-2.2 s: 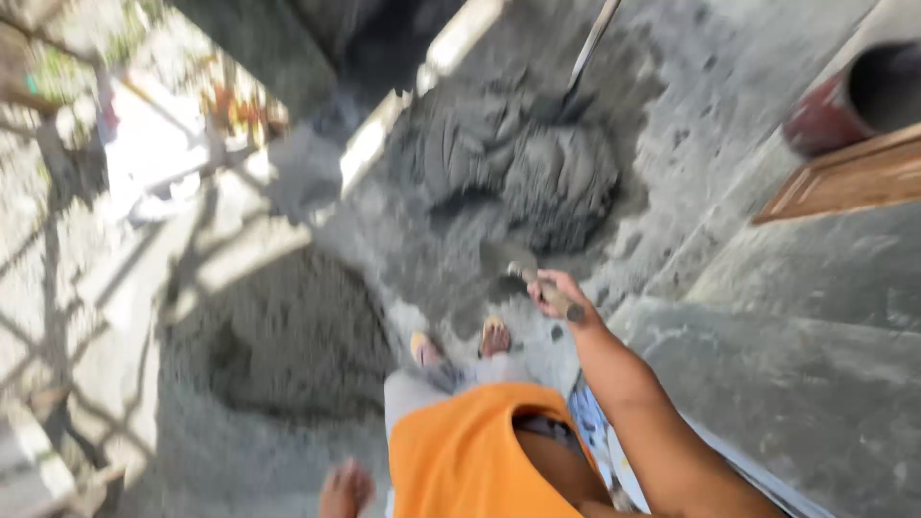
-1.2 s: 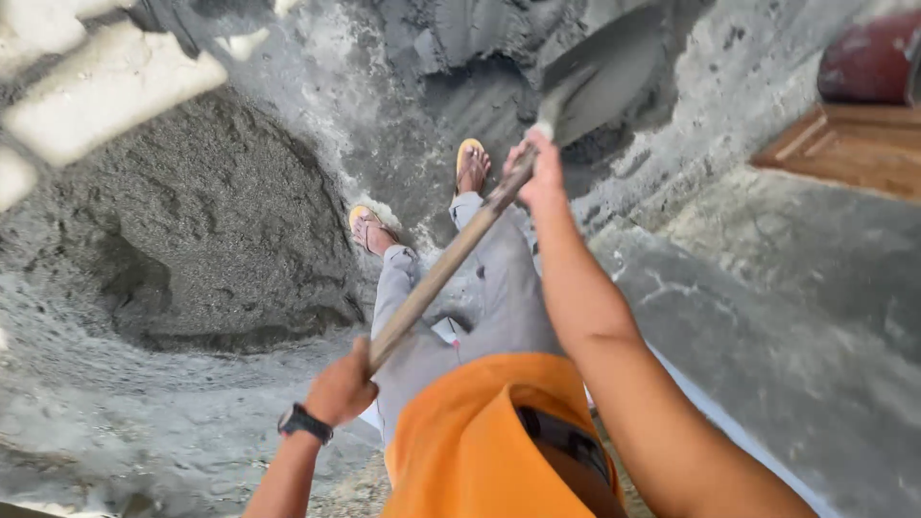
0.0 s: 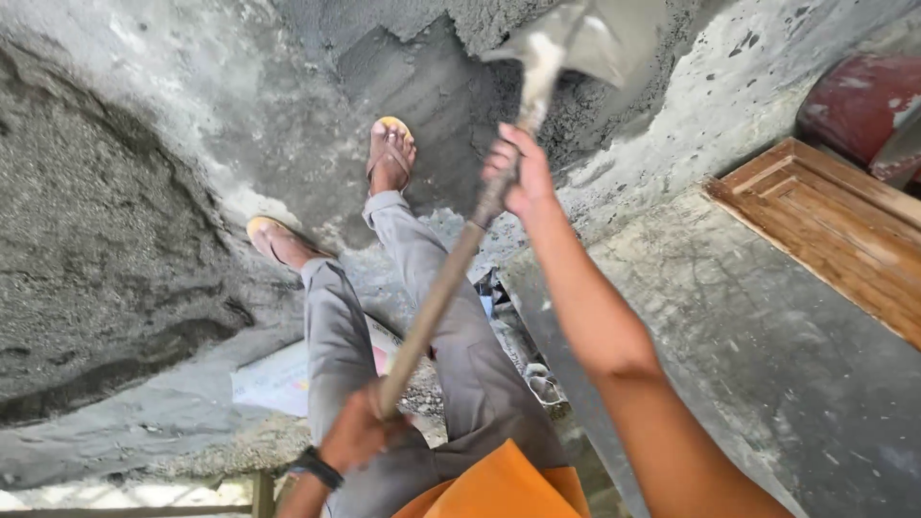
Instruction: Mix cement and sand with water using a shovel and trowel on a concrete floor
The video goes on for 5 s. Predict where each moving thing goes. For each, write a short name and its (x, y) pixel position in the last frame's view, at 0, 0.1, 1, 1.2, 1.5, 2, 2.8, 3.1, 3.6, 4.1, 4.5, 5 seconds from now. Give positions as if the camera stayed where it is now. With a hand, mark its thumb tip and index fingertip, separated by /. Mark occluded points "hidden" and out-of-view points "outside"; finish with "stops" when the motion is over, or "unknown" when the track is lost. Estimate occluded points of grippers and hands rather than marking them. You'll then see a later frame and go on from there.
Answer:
wooden-handled metal shovel: (492, 199) (511, 215) (310, 286) (265, 296) (309, 213) (422, 241) (415, 270) (393, 322) (249, 288) (330, 175) (423, 254) (428, 297)
left hand: (397, 418)/(389, 403) (415, 425)/(399, 405) (261, 459)/(247, 463) (259, 482)/(248, 482) (266, 402)/(260, 394) (346, 434)/(338, 410) (325, 428)/(324, 409) (286, 509)/(274, 490) (261, 457)/(251, 463) (275, 366)/(268, 357) (347, 440)/(350, 411) (330, 469)/(328, 455)
right hand: (496, 129)/(506, 135) (519, 151)/(523, 163) (303, 250)/(299, 240) (245, 267)/(258, 264) (298, 175)/(298, 173) (428, 183)/(433, 188) (432, 210)/(432, 217) (421, 254)/(428, 264) (228, 256)/(239, 254) (328, 125)/(332, 128) (426, 207)/(430, 212) (449, 236)/(448, 248)

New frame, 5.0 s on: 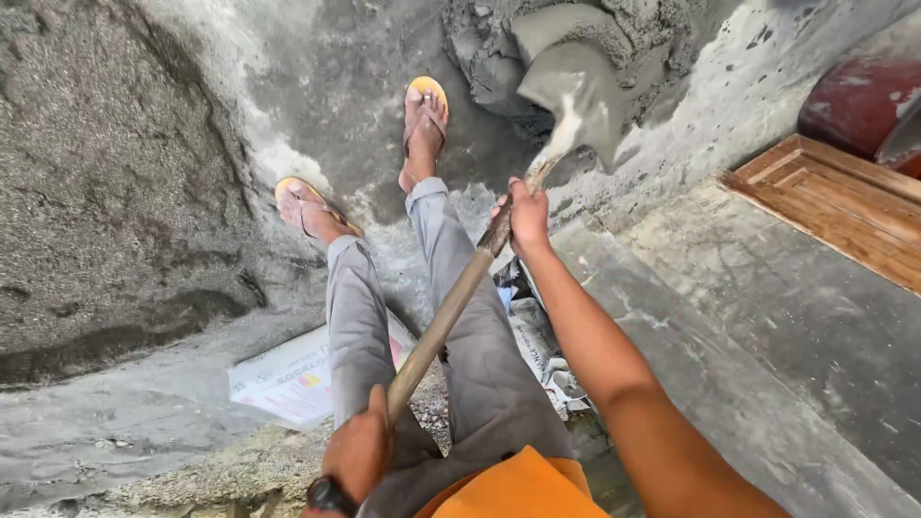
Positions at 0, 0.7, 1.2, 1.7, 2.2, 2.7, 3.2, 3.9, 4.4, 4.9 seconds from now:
wooden-handled metal shovel: (501, 226) (349, 209) (341, 77) (463, 137) (524, 186) (501, 214) (282, 147) outside (529, 67) (496, 136)
left hand: (390, 414)/(386, 400) (283, 422)/(265, 425) (286, 307)/(276, 295) (376, 369)/(360, 355) (435, 398)/(418, 380) (365, 419)/(376, 387) (251, 404)/(228, 411) (271, 228)/(247, 214) (456, 312)/(439, 286) (394, 353)/(384, 317)
right hand: (517, 170)/(516, 183) (333, 167)/(346, 171) (333, 36)/(336, 38) (463, 94)/(474, 95) (537, 132)/(537, 144) (520, 157)/(521, 170) (253, 93)/(278, 90) outside (541, 2)/(543, 11) (519, 60)/(513, 82)

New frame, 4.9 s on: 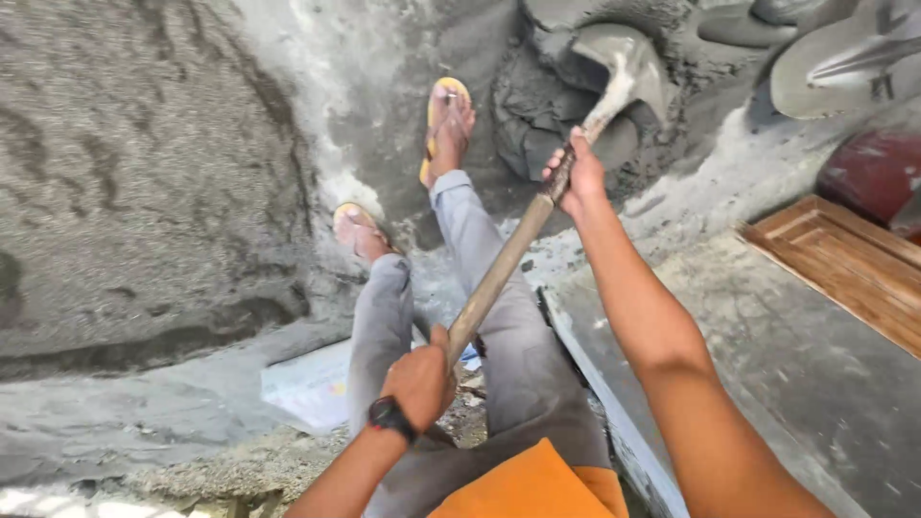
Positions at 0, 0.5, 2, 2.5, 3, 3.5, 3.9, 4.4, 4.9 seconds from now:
wooden-handled metal shovel: (550, 194) (364, 173) (532, 220) (468, 254) (385, 116) (479, 56) (553, 180) (535, 229) (493, 263)
left hand: (446, 372)/(438, 339) (326, 384)/(313, 384) (430, 409)/(430, 388) (338, 452)/(325, 434) (357, 325)/(345, 314) (355, 261)/(344, 244) (445, 380)/(442, 347) (422, 387)/(429, 365) (294, 436)/(276, 423)
right hand: (573, 129)/(565, 146) (345, 137)/(363, 138) (550, 174)/(542, 197) (465, 190)/(474, 198) (363, 75)/(373, 78) (479, 9)/(483, 15) (553, 148)/(556, 150) (550, 182)/(546, 195) (521, 201)/(517, 212)

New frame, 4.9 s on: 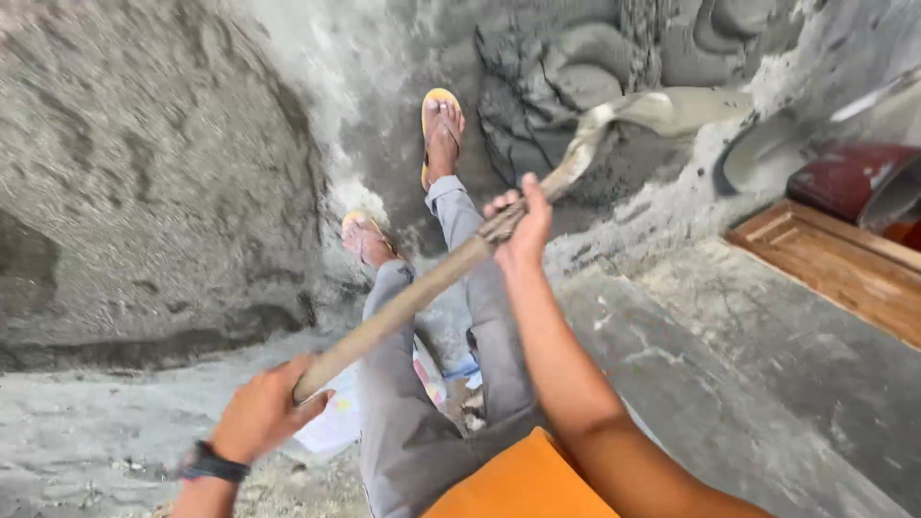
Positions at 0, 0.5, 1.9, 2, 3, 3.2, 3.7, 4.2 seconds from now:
wooden-handled metal shovel: (504, 223) (341, 75) (529, 181) (531, 166) outside outside (558, 86) (572, 183)
left hand: (327, 393)/(309, 380) (322, 288)/(303, 289) (418, 356)/(420, 348) (420, 323)/(428, 317) (391, 158)/(371, 153) (400, 125)/(388, 114) (469, 284)/(458, 255) (464, 373)/(468, 341)
right hand: (524, 170)/(522, 181) (329, 44)/(341, 40) (533, 151)/(538, 160) (532, 135)/(535, 144) outside outside (565, 43)/(566, 47) (575, 145)/(576, 154)

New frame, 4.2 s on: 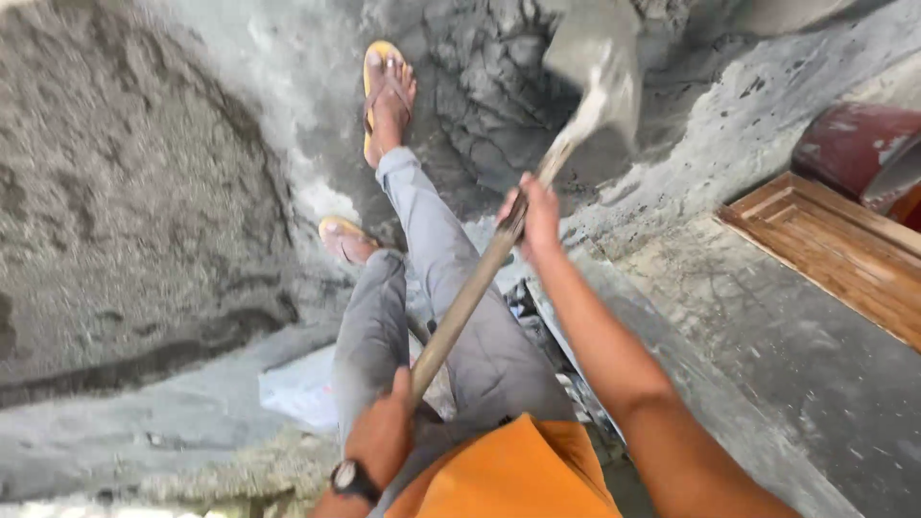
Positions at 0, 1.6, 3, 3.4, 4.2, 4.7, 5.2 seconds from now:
wooden-handled metal shovel: (515, 216) outside (568, 377) (579, 448) (626, 438) (645, 490) (613, 457)
left hand: (406, 411)/(412, 378) (246, 79)/(227, 43) outside outside outside outside outside
right hand: (523, 170)/(524, 180) outside (570, 317)/(552, 321) (578, 427)/(582, 442) (628, 446)/(617, 431) outside/(642, 508) outside

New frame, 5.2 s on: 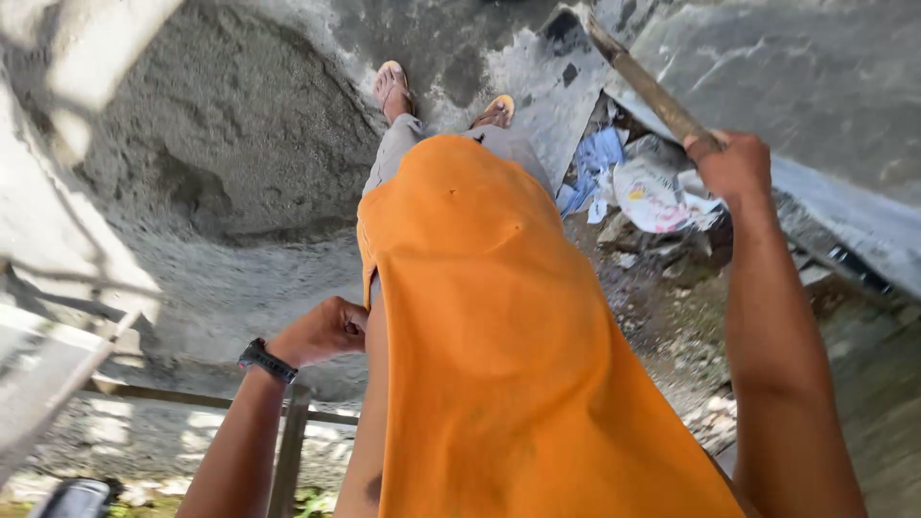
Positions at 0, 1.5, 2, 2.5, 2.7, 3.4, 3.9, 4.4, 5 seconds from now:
wooden-handled metal shovel: (626, 69) (640, 46) (639, 42) (633, 31) (637, 33) (634, 55) (630, 74) (689, 18) (691, 57)
left hand: (374, 344)/(371, 353) (337, 332)/(316, 350) (341, 337)/(340, 347) (339, 338)/(342, 340) (282, 273)/(291, 281) (301, 211)/(304, 221) (310, 134)/(310, 143) (307, 149)/(315, 158) (347, 172)/(341, 186)
right hand: (689, 139)/(704, 137) (677, 85)/(685, 116) (679, 79)/(689, 109) (677, 64)/(696, 86) (679, 63)/(697, 86) (669, 103)/(669, 125) (658, 133)/(664, 143) (772, 18)/(768, 51) (757, 93)/(752, 102)

